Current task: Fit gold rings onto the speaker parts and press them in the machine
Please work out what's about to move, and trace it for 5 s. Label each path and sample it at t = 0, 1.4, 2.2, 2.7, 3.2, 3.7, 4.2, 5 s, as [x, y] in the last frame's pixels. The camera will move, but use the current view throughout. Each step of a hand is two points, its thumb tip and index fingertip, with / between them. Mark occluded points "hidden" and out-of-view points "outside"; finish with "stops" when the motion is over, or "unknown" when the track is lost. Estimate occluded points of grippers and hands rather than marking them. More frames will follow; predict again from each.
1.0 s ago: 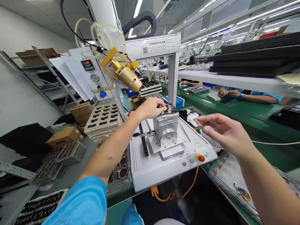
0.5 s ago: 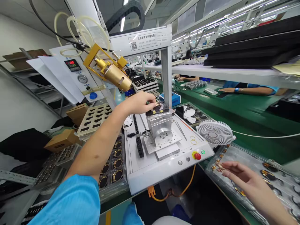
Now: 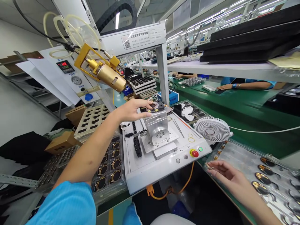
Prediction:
gold ring housing: [209, 167] [185, 191] [180, 202] [177, 203] [168, 194] [183, 203] [183, 204] [174, 189]
round black speaker part: hidden [233, 173] [188, 179] [181, 176] [170, 167] [177, 169] [183, 175] [175, 189]
left hand: [152, 117]/[152, 112] [188, 197]/[186, 179] [175, 214]/[185, 180] [175, 221]/[176, 173] [167, 208]/[168, 168] [190, 223]/[179, 175] outside/[186, 185] [178, 207]/[172, 178]
right hand: [209, 169]/[208, 164] [223, 178]/[224, 174] [193, 182]/[187, 176] [186, 177]/[180, 176] [175, 143]/[179, 145] [175, 171]/[173, 168] [180, 177]/[180, 174] [173, 189]/[182, 188]

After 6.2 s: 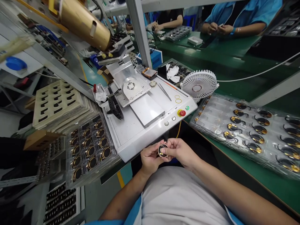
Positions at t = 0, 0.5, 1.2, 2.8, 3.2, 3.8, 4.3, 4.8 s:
gold ring housing: [163, 151] [154, 144] [158, 142] hidden hidden hidden hidden hidden
gold ring housing: [106, 56] [106, 56] [106, 56] [106, 56] [106, 56] [115, 61] [125, 17] [189, 118]
gold ring housing: hidden hidden hidden [71, 140] [67, 132] [70, 69] [112, 50] [107, 32]
round black speaker part: [163, 151] [154, 144] [158, 142] hidden hidden hidden hidden hidden
left hand: [167, 160]/[159, 144] [160, 150]/[148, 131] [165, 148]/[152, 130] [78, 137]/[78, 138] [75, 133]/[75, 138] [99, 84]/[99, 80] [128, 57]/[124, 69] [141, 88]/[129, 62]
right hand: [158, 150]/[168, 151] [160, 107]/[167, 111] [158, 141]/[166, 144] unknown

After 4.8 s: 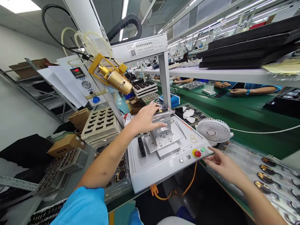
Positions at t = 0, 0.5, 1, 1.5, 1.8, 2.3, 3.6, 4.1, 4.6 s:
gold ring housing: [206, 160] [201, 166] [188, 188] [183, 189] [184, 189] [193, 203] [186, 201] [181, 196] [177, 186]
round black speaker part: [269, 162] [269, 162] [269, 162] [269, 162] [271, 154] [200, 186] [186, 172] [186, 175] [179, 188]
left hand: [167, 126]/[160, 108] [178, 189]/[179, 182] [187, 192]/[187, 179] [184, 192]/[181, 181] [185, 192]/[182, 181] [186, 202]/[190, 181] [193, 220]/[184, 180] [184, 209]/[185, 188] [177, 200]/[173, 177]
right hand: [203, 158]/[204, 147] [200, 166]/[201, 150] [185, 206]/[185, 176] [257, 155]/[265, 156] [263, 153]/[274, 159] [198, 183]/[196, 185] [185, 171]/[183, 174] [182, 176]/[181, 177] [177, 189]/[186, 190]

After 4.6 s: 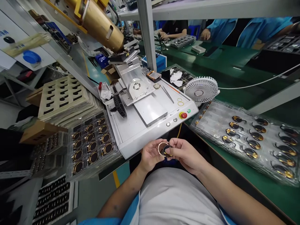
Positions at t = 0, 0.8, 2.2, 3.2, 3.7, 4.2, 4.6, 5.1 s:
gold ring housing: [164, 149] [164, 151] [158, 144] [280, 155] hidden hidden hidden hidden
gold ring housing: [126, 55] [126, 55] [126, 55] [126, 55] [126, 55] [126, 55] [129, 62] [154, 55]
gold ring housing: hidden hidden hidden hidden [102, 128] [97, 127] [98, 116] [130, 60]
round black speaker part: [166, 149] [165, 150] [157, 144] [278, 154] hidden hidden hidden hidden
left hand: [164, 159]/[160, 141] [164, 161]/[160, 142] [164, 150]/[154, 133] [166, 150]/[166, 143] [109, 131]/[111, 126] [102, 125]/[100, 128] [102, 118]/[99, 124] [131, 59]/[131, 69]
right hand: [164, 151]/[172, 150] [162, 152]/[169, 145] [159, 143]/[166, 146] [245, 143]/[247, 151] unknown

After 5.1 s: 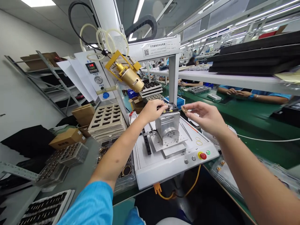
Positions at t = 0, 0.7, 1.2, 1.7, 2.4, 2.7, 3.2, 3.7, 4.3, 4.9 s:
gold ring housing: [185, 109] [207, 169] [195, 190] [189, 189] [187, 190] [195, 193] [187, 192] [177, 188] [190, 198] [185, 188]
round black speaker part: [273, 177] [273, 177] [273, 177] [277, 176] [281, 176] [228, 174] [191, 179] [180, 170] [191, 172] [193, 178]
left hand: [166, 106]/[165, 111] [170, 150]/[168, 137] [192, 197]/[191, 183] [188, 194]/[185, 181] [188, 198]/[185, 186] [197, 206]/[195, 185] [184, 200]/[188, 180] [178, 200]/[177, 172] [196, 221]/[190, 180] [188, 204]/[185, 179]
right hand: [184, 114]/[184, 109] [204, 170]/[207, 153] [193, 203]/[192, 174] [253, 174]/[250, 171] [277, 173]/[272, 172] [230, 170]/[223, 164] [195, 181]/[194, 186] [186, 146]/[190, 147] [190, 170]/[187, 174] [190, 177]/[191, 179]

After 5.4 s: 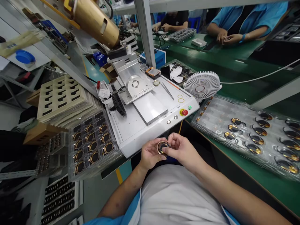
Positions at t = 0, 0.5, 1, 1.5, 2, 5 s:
round black speaker part: [164, 148] [164, 149] [165, 149] [165, 149] [158, 145] hidden
left hand: [166, 159]/[160, 141] [169, 161]/[161, 141] [168, 160]/[161, 141] [168, 159]/[161, 143] [163, 153]/[153, 134] [78, 135]/[79, 138]
right hand: [160, 150]/[170, 146] [164, 150]/[169, 143] [164, 150]/[170, 142] [160, 149]/[170, 150] [163, 108]/[169, 111] unknown

